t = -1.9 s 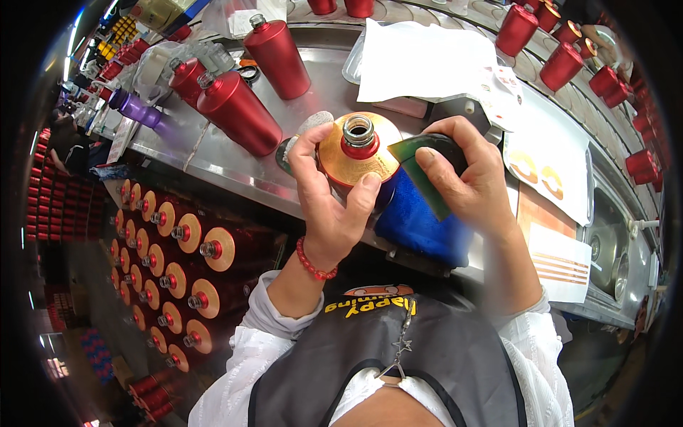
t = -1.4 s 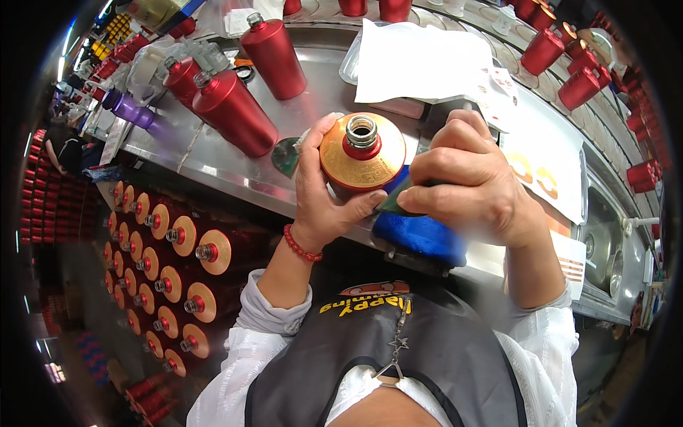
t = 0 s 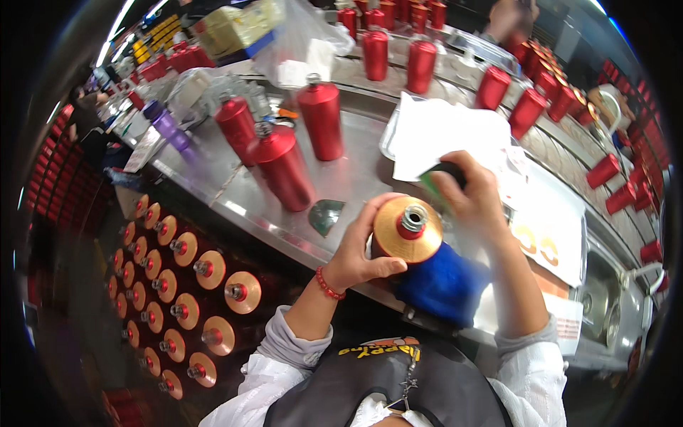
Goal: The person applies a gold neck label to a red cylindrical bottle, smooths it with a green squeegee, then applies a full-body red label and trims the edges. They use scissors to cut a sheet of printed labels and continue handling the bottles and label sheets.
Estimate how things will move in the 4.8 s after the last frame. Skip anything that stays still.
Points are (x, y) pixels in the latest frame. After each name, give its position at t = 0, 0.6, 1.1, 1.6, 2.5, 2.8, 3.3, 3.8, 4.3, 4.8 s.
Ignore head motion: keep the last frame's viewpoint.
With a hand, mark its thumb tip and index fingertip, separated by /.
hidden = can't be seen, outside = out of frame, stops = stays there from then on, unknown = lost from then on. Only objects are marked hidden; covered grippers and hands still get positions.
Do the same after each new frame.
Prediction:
red bottle with gold shoulder: (404, 233) (408, 230) (406, 239) (409, 233) (410, 230) (411, 232) (409, 226) (408, 226) (404, 223) (464, 259)
green squeegee with dark grip: (440, 181) (448, 187) (430, 191) (438, 177) (389, 175) (394, 184) (434, 191) (434, 193) (452, 289) (507, 224)
left hand: (407, 267)/(399, 196) (406, 262)/(406, 192) (405, 270)/(402, 200) (412, 263)/(399, 195) (406, 256)/(409, 193) (403, 254)/(413, 193) (403, 254)/(379, 175) (410, 274)/(421, 269) (415, 230)/(398, 171) (489, 219)/(484, 234)
right hand: (437, 178)/(440, 167) (442, 173)/(448, 163) (419, 179)/(420, 167) (423, 166)/(425, 156) (374, 182)/(372, 169) (380, 186)/(372, 174) (425, 176)/(422, 175) (424, 178)/(423, 175) (450, 297)/(457, 283) (544, 293)/(542, 278)

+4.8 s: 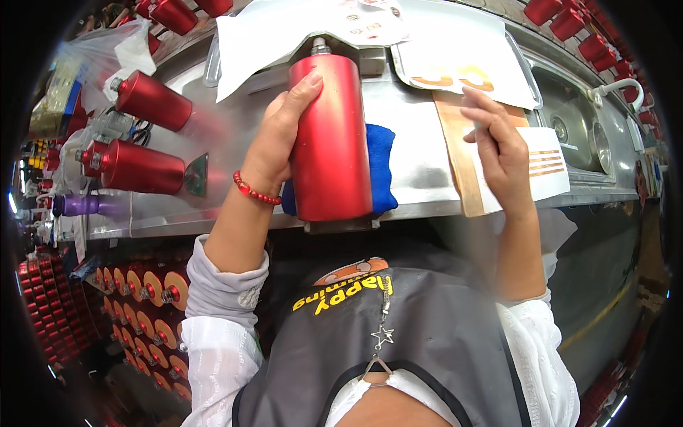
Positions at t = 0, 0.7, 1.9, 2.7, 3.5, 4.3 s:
green squeegee with dark grip: (378, 68) (420, 17) hidden hidden hidden hidden
clear printed body label: hidden (382, 9) (384, 6) (390, 4) (444, 31) (440, 27)
left hand: (321, 75)/(344, 95) (284, 6)/(291, 4) outside outside outside (351, 206)/(293, 132)
right hand: (481, 130)/(465, 111) outside outside outside (449, 0)/(456, 3) outside/(481, 2)

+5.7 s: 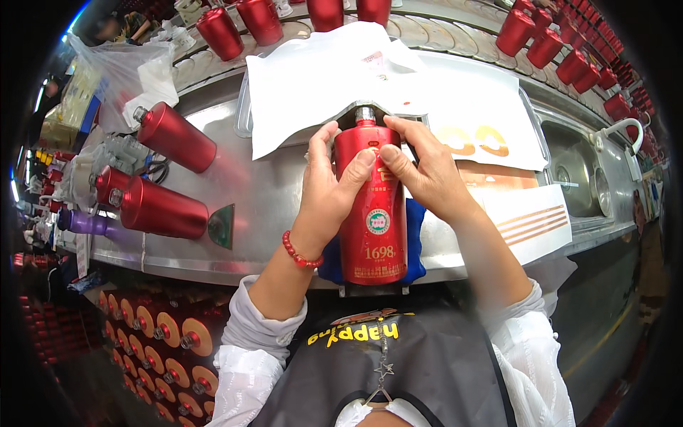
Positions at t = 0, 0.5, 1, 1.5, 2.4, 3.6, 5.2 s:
green squeegee with dark grip: hidden hidden hidden (420, 220) hidden (419, 224) (394, 178)
dark green squeegee: (222, 226) (222, 226) (222, 226) (222, 226) (222, 226) (222, 226) (347, 182)
left hand: (363, 154)/(338, 132) (359, 144)/(350, 132) (364, 161)/(341, 131) (369, 249)/(328, 162) (357, 150)/(349, 134) (362, 262)/(330, 174) (344, 174)/(336, 154)
right hand: (382, 149)/(390, 122) (388, 142)/(386, 126) (383, 172)/(396, 128) (394, 244)/(405, 168) (381, 166)/(396, 130) (390, 258)/(403, 177) (393, 161)/(395, 141)

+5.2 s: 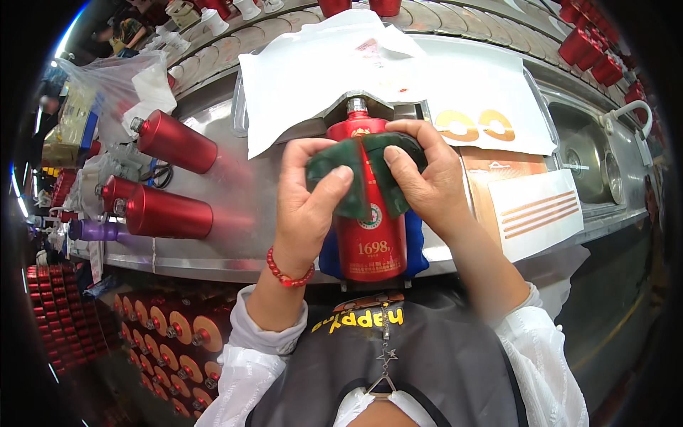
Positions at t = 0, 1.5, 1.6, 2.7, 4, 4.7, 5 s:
green squeegee with dark grip: (391, 169) (413, 149) (405, 147) hidden hidden hidden hidden
dark green squeegee: (339, 176) (318, 163) (314, 162) hidden hidden (316, 176) (316, 176)
thin gold label strip: hidden hidden hidden (555, 220) (527, 256) (405, 294) (378, 284)
left hand: (337, 168)/(329, 148) (322, 156)/(322, 137) (314, 153)/(314, 133) (492, 269)/(505, 241) (481, 284)/(500, 281) (374, 282)/(340, 227) (359, 284)/(355, 282)
right hand: (388, 151)/(391, 130) (401, 157)/(405, 139) (399, 139)/(402, 123) (538, 236)/(533, 222) (525, 263)/(530, 262) (438, 287)/(443, 284) (400, 288)/(409, 284)

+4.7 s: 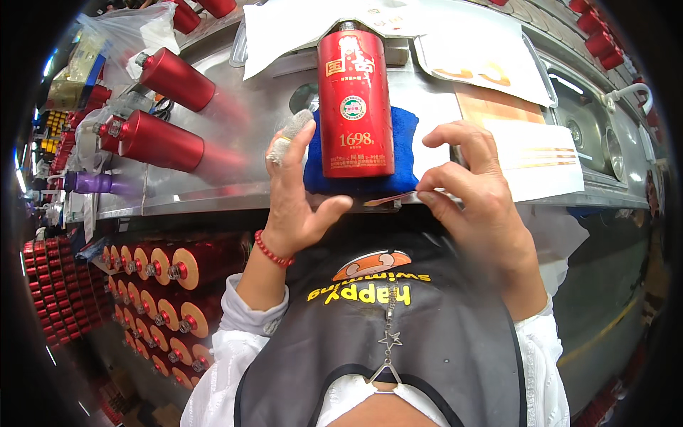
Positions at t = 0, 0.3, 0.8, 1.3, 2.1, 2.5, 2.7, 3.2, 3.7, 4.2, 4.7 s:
thin gold label strip: (391, 199) (362, 188) (352, 173) (357, 175) (358, 175) (358, 175) (359, 175) (360, 176) (364, 174) (360, 178) (356, 177)
left hand: (359, 196)/(324, 128) (341, 189)/(338, 189) (321, 176)/(325, 182) (328, 176)/(326, 182) (331, 174)/(325, 183) (329, 173)/(325, 183) (328, 174)/(326, 183) (331, 175)/(328, 182) (303, 183)/(302, 162) (326, 201)/(334, 185) (352, 181)/(334, 150)
right hand: (428, 194)/(433, 186) (385, 194)/(395, 187) (381, 174)/(395, 168) (380, 175)/(398, 171) (380, 175)/(397, 171) (379, 174)/(397, 169) (382, 174)/(399, 171) (385, 174)/(400, 170) (388, 172)/(406, 168) (384, 180)/(400, 177) (379, 181)/(395, 178)

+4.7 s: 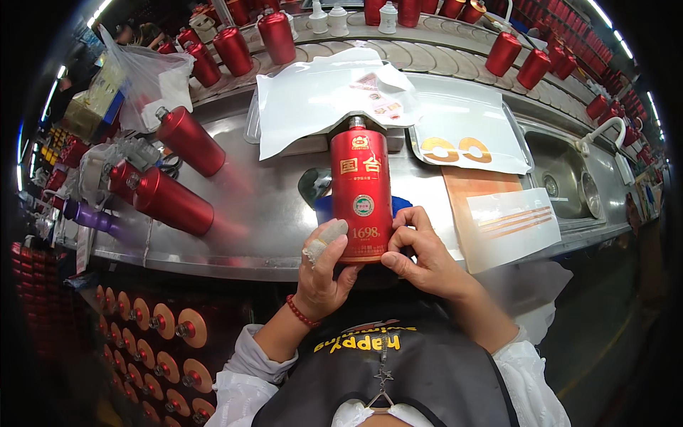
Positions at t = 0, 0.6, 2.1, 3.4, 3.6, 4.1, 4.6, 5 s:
clear printed body label: (363, 196) (363, 197) (355, 196) (344, 198) (343, 182) (341, 178) hidden hidden
thin gold label strip: (363, 259) (371, 257) (393, 255) (391, 253) (377, 256) (386, 256) (379, 256) (391, 255)
left hand: (359, 262)/(348, 240) (364, 261)/(352, 243) (360, 267)/(375, 275) (369, 268)/(388, 270) (375, 254)/(370, 213) (360, 274)/(375, 281) (351, 271)/(361, 271) (375, 262)/(383, 253)
right hand: (382, 263)/(395, 259) (396, 255)/(408, 255) (412, 256)/(424, 255) (408, 250)/(421, 250) (407, 250)/(421, 251) (412, 254)/(424, 253) (410, 255)/(421, 254) (406, 254)/(418, 254)

